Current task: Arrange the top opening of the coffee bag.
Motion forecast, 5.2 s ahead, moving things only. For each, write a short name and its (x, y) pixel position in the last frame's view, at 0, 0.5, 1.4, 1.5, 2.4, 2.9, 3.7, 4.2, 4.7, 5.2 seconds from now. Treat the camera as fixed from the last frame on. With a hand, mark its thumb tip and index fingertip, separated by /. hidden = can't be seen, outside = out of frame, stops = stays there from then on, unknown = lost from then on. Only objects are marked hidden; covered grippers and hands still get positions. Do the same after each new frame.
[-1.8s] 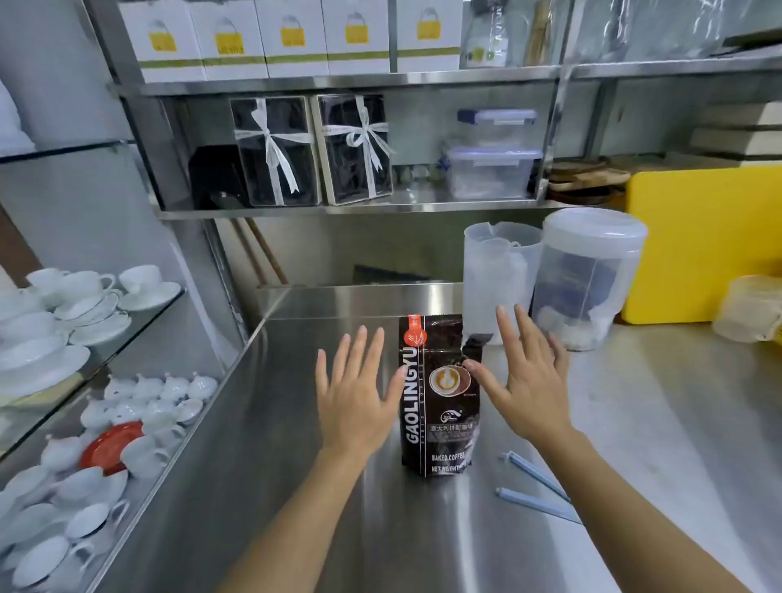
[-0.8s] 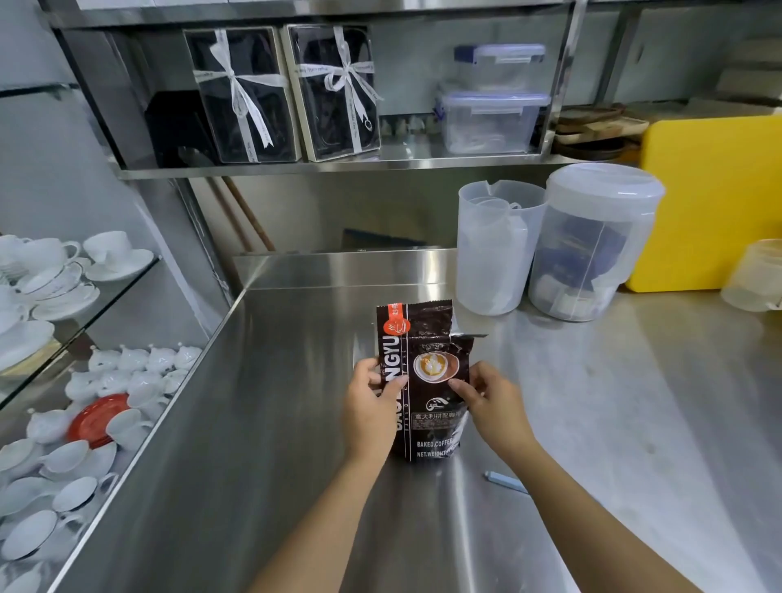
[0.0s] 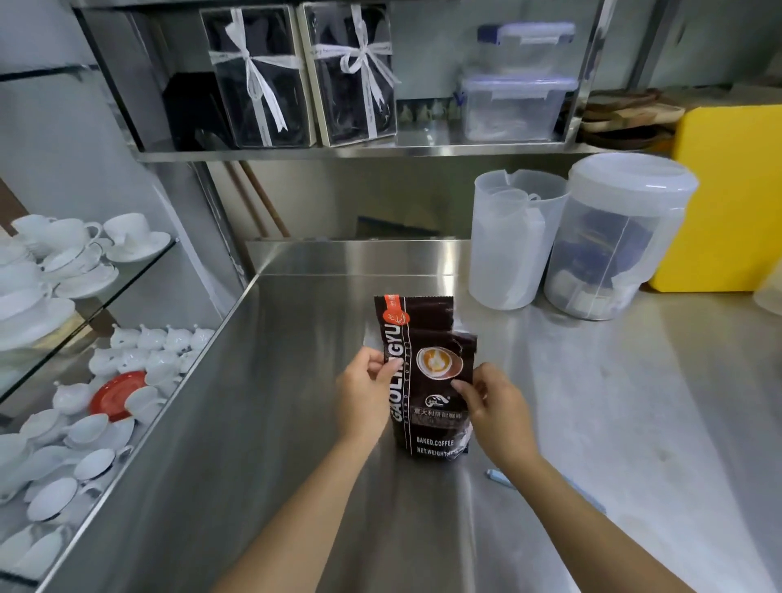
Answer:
dark brown coffee bag: (428, 379) (423, 380) (397, 388) (397, 389) (419, 369) (419, 383) (419, 398) stops
left hand: (397, 356)/(390, 366) (459, 423)/(416, 374) (400, 401)/(384, 439) (401, 407)/(385, 445) (381, 364)/(377, 348) (373, 347)/(370, 328) (397, 345)/(385, 330) (414, 339)/(417, 336) (433, 331)/(428, 339) (388, 332)/(390, 334)
right hand: (455, 379)/(473, 390) (463, 433)/(445, 431) (422, 398)/(434, 412) (420, 399)/(435, 413) (454, 366)/(450, 358) (466, 352)/(454, 330) (452, 345)/(448, 336) (442, 343)/(438, 342) (452, 342)/(453, 346) (445, 338)/(447, 342)

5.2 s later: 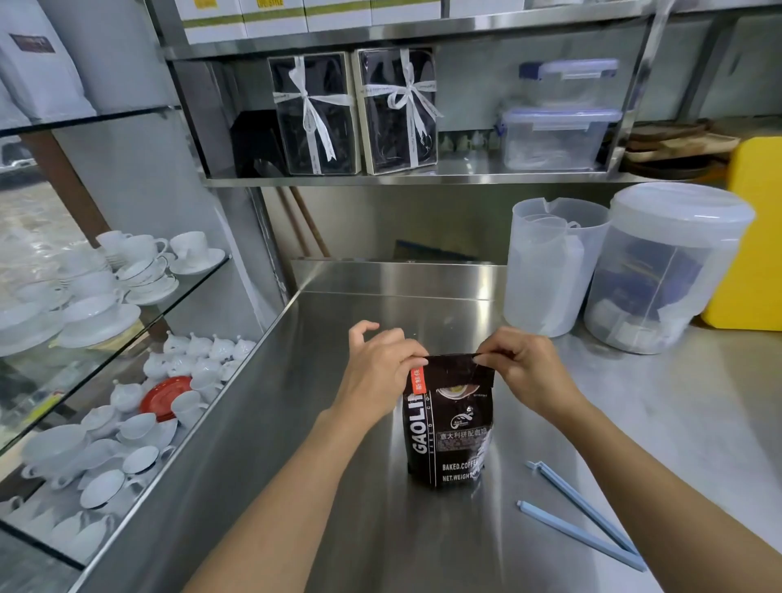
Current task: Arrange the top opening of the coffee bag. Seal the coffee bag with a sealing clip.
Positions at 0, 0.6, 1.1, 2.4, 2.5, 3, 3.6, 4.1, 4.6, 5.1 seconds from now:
dark brown coffee bag: (448, 419) (450, 424) (457, 428) (455, 434) (455, 433) (456, 434) (455, 433) (454, 434) (456, 432) (455, 423)
light blue sealing clip: (583, 520) (583, 520) (583, 520) (571, 444) (562, 422) (515, 389) (498, 384) (483, 383) (447, 374) (456, 365)
left hand: (421, 349)/(423, 351) (473, 347)/(479, 350) (493, 353)/(494, 355) (491, 356)/(490, 361) (491, 356)/(490, 361) (489, 355)/(488, 364) (479, 355)/(481, 367) (475, 354)/(479, 366) (479, 357)/(481, 366) (423, 366)/(417, 335)
right hand: (478, 359)/(479, 362) (485, 370)/(481, 354) (495, 380)/(503, 363) (557, 461)/(564, 458) (548, 438)/(554, 436) (508, 394)/(505, 373) (496, 388)/(501, 374) (480, 391)/(477, 365) (459, 393)/(464, 362) (470, 382)/(483, 359)

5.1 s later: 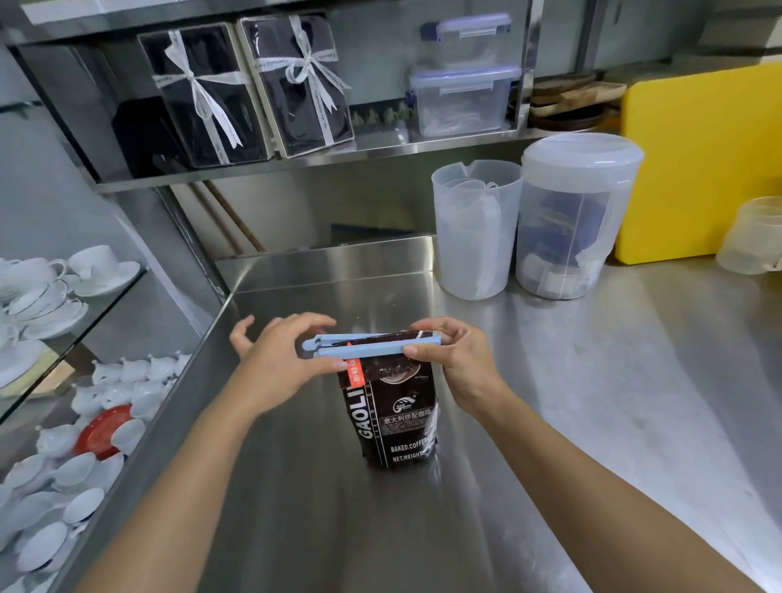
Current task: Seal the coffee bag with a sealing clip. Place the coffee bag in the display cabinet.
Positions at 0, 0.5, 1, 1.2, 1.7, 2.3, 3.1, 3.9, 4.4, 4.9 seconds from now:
dark brown coffee bag: (392, 401) (387, 398) (383, 399) (384, 399) (381, 402) (382, 409) (382, 408) (389, 395) (333, 383) outside
light blue sealing clip: (373, 346) (363, 346) (354, 348) (353, 349) (350, 353) (329, 366) (351, 359) (370, 341) (293, 331) hidden
left hand: (353, 351)/(343, 320) (340, 357)/(331, 342) stops
right hand: (403, 357)/(412, 332) (396, 355)/(402, 328) (400, 329)/(400, 327) (403, 324)/(406, 327) (391, 352)/(386, 330) (346, 361)/(357, 354) (342, 365)/(343, 318) (408, 427)/(428, 388) (356, 410)/(377, 370) outside

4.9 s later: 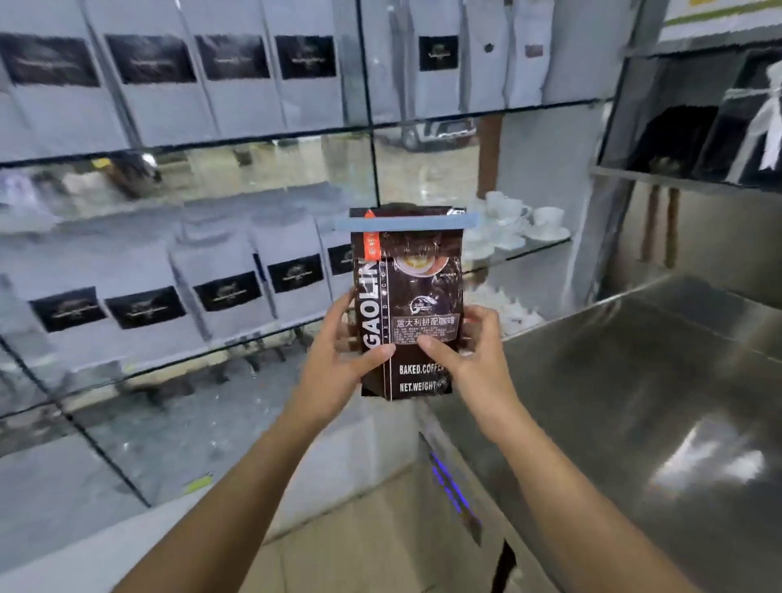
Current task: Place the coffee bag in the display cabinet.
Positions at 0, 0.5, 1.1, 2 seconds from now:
dark brown coffee bag: (408, 303) outside outside outside
light blue sealing clip: (407, 223) outside outside outside
left hand: (394, 349)/(365, 290) outside outside outside
right hand: (418, 340)/(451, 308) outside outside outside

